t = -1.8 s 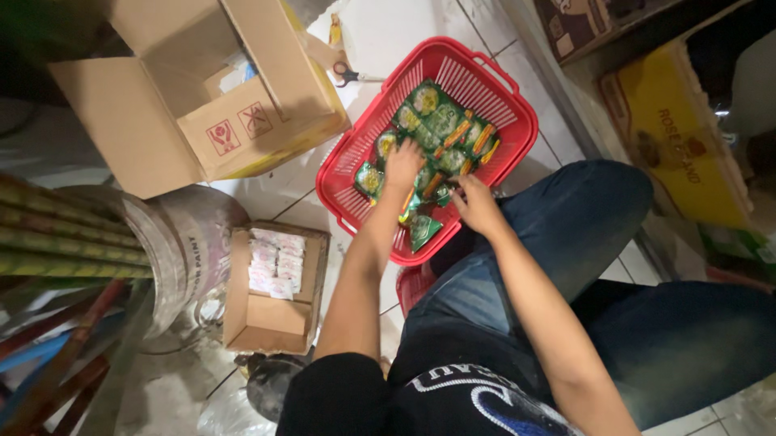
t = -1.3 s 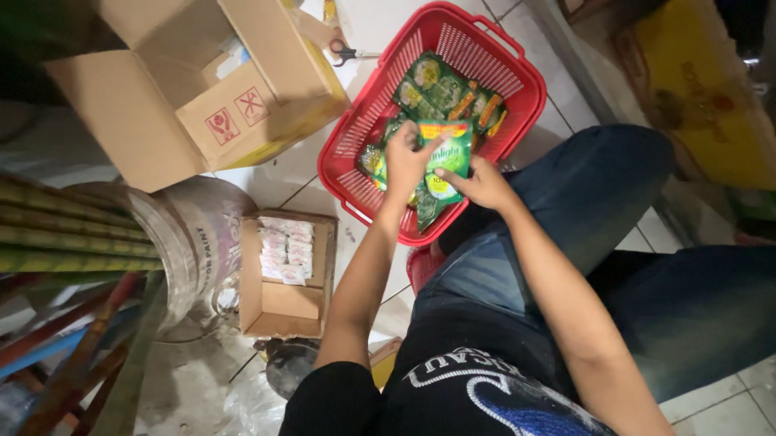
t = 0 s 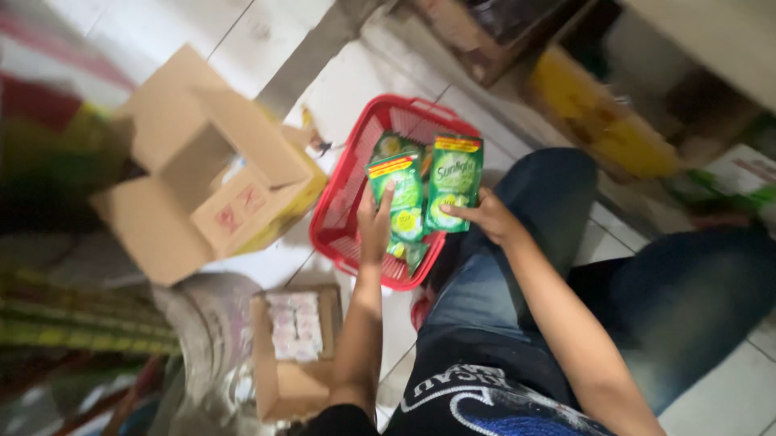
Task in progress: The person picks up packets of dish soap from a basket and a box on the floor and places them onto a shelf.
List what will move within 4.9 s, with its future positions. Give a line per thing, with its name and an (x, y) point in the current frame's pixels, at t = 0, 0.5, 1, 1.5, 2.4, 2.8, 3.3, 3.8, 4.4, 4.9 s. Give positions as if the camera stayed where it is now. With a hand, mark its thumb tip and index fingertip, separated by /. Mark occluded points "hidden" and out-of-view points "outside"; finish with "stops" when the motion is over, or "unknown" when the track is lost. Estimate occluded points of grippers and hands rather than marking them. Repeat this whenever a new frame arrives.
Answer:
green Sunlight dish soap pouch: (453, 183) (676, 204) outside outside outside outside hidden hidden hidden hidden
green Sunlight dish soap pouch: (399, 196) (576, 188) (710, 212) (671, 214) (674, 231) (638, 200) (450, 173) (453, 175) (444, 185) (425, 198)
left hand: (392, 187)/(392, 177) (586, 190)/(582, 157) (721, 218)/(728, 181) (684, 216)/(689, 187) (688, 233)/(692, 206) (640, 203)/(637, 171) (379, 188)/(380, 180) (395, 215)/(398, 193) (430, 206)/(431, 194) (413, 205)/(414, 196)
right hand: (445, 211)/(442, 194) (624, 242)/(645, 201) outside outside outside (700, 188)/(764, 155) (455, 180)/(449, 178) (448, 188)/(451, 181) (445, 190)/(442, 198) (438, 209)/(438, 195)

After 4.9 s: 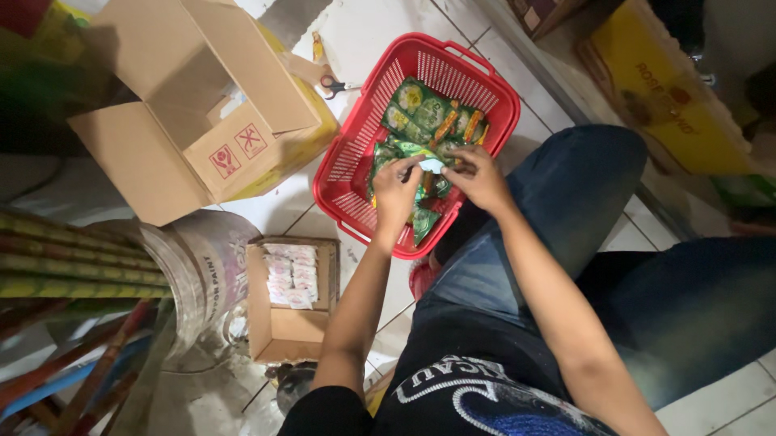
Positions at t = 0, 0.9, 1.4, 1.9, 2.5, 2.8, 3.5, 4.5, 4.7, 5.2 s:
green Sunlight dish soap pouch: (432, 159) (468, 143) (480, 135) (465, 159) (479, 149) (475, 153) (475, 151) (768, 280) outside outside
green Sunlight dish soap pouch: hidden hidden (387, 149) (423, 167) (437, 152) (436, 153) (441, 154) (640, 218) (691, 259) outside
green Sunlight dish soap pouch: hidden hidden hidden hidden hidden hidden (394, 158) (657, 173) (727, 219) outside
left hand: (419, 166)/(420, 156) (414, 154)/(414, 132) (396, 188)/(392, 161) (429, 185)/(417, 154) (405, 164)/(414, 159) (415, 211)/(437, 193) (398, 168)/(396, 163) (675, 166)/(709, 178) (772, 203)/outside outside
right hand: (444, 172)/(447, 156) (471, 146)/(470, 132) (477, 152)/(482, 131) (455, 164)/(453, 147) (468, 150)/(478, 122) (465, 153)/(467, 130) (476, 148)/(480, 128) (703, 244)/(712, 207) (770, 293)/outside outside

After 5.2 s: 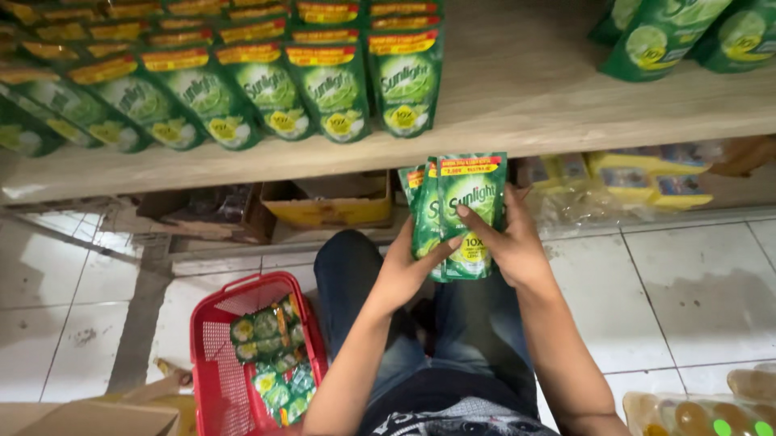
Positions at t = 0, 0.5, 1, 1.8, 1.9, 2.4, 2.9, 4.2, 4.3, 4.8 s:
green Sunlight dish soap pouch: (470, 216) (597, 28) (495, 8) outside outside outside stops
green Sunlight dish soap pouch: (428, 216) (432, 196) (419, 174) (443, 142) (444, 140) (450, 118) (488, 72) outside outside outside
green Sunlight dish soap pouch: (411, 188) (378, 176) (375, 172) (389, 154) (389, 153) (389, 148) (442, 197) (424, 204) (427, 203) (439, 170)
left hand: (451, 244)/(440, 212) (426, 220)/(420, 199) (421, 215)/(415, 198) (435, 200)/(431, 183) (435, 199)/(430, 181) (439, 190)/(432, 171) (436, 193)/(441, 182) (425, 207)/(430, 196) (426, 207)/(432, 194) (440, 178)/(438, 161)
right hand: (460, 211)/(469, 182) (519, 93)/(522, 79) (471, 106)/(490, 70) (450, 19)/outside (449, 16)/outside (490, 32)/(488, 32) (517, 73)/(517, 75) (458, 29)/(465, 10) (457, 28)/(469, 13) (460, 149)/(449, 148)

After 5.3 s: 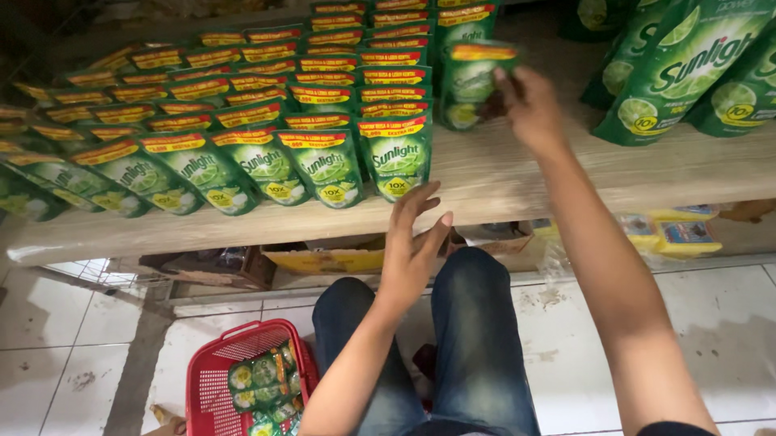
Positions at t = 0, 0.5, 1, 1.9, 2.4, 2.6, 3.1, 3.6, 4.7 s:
green Sunlight dish soap pouch: (473, 86) (466, 72) (463, 65) hidden hidden hidden hidden hidden hidden
left hand: (449, 218)/(437, 184) (444, 229)/(443, 208) (434, 236)/(436, 219) outside (280, 402)/(275, 373) (282, 389)/(281, 363) (287, 390)/(285, 359) (288, 394)/(290, 384) outside
right hand: (495, 75)/(490, 78) (458, 100)/(471, 84) (462, 101)/(485, 82) (303, 421)/(290, 406) (308, 418)/(303, 404) (306, 417)/(301, 407) (304, 415)/(300, 405) (298, 412)/(295, 404) outside/(274, 407)

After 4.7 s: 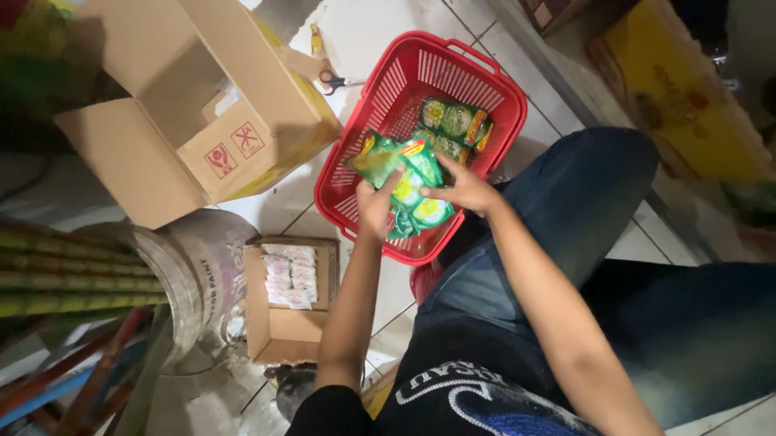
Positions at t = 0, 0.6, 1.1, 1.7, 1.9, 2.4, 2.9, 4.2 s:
green Sunlight dish soap pouch: (424, 188) (461, 211) (456, 209) outside hidden hidden hidden hidden
green Sunlight dish soap pouch: (386, 167) (401, 160) (352, 174) (532, 184) (671, 202) outside outside outside
left hand: (400, 174)/(398, 163) (396, 158)/(416, 149) (353, 164)/(356, 146) (519, 165)/(532, 148) (668, 180)/(663, 153) outside outside outside
right hand: (422, 191)/(431, 153) (453, 199)/(453, 167) (462, 181)/(465, 161) (654, 233)/(724, 152) outside outside outside outside

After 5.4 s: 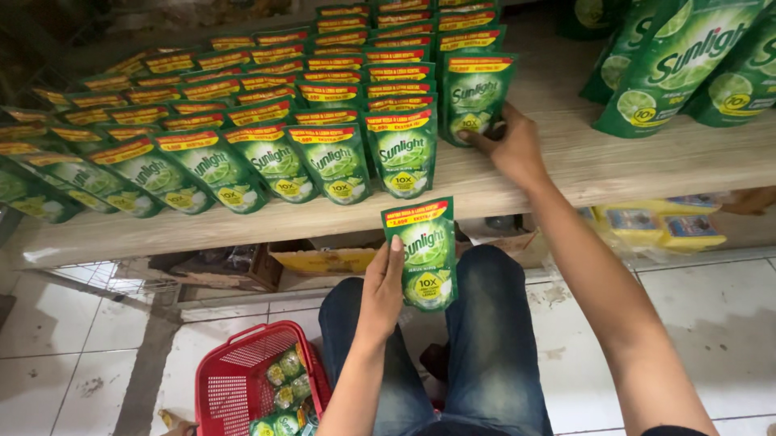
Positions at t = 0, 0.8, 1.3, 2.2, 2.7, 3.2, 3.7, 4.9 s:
green Sunlight dish soap pouch: (422, 254) (399, 233) (348, 315) (330, 323) (340, 335) (337, 340) (334, 342) (349, 342)
left hand: (396, 242)/(419, 237) (368, 236)/(388, 221) (352, 350)/(328, 316) (333, 363)/(318, 337) (324, 352)/(324, 335) (322, 352)/(321, 339) (321, 358)/(322, 342) (331, 354)/(333, 339)
right hand: (463, 134)/(479, 112) (470, 184)/(477, 165) (369, 302)/(370, 287) (351, 317)/(353, 299) (360, 333)/(353, 321) (359, 332)/(359, 330) (363, 336)/(356, 328) (367, 335)/(366, 334)

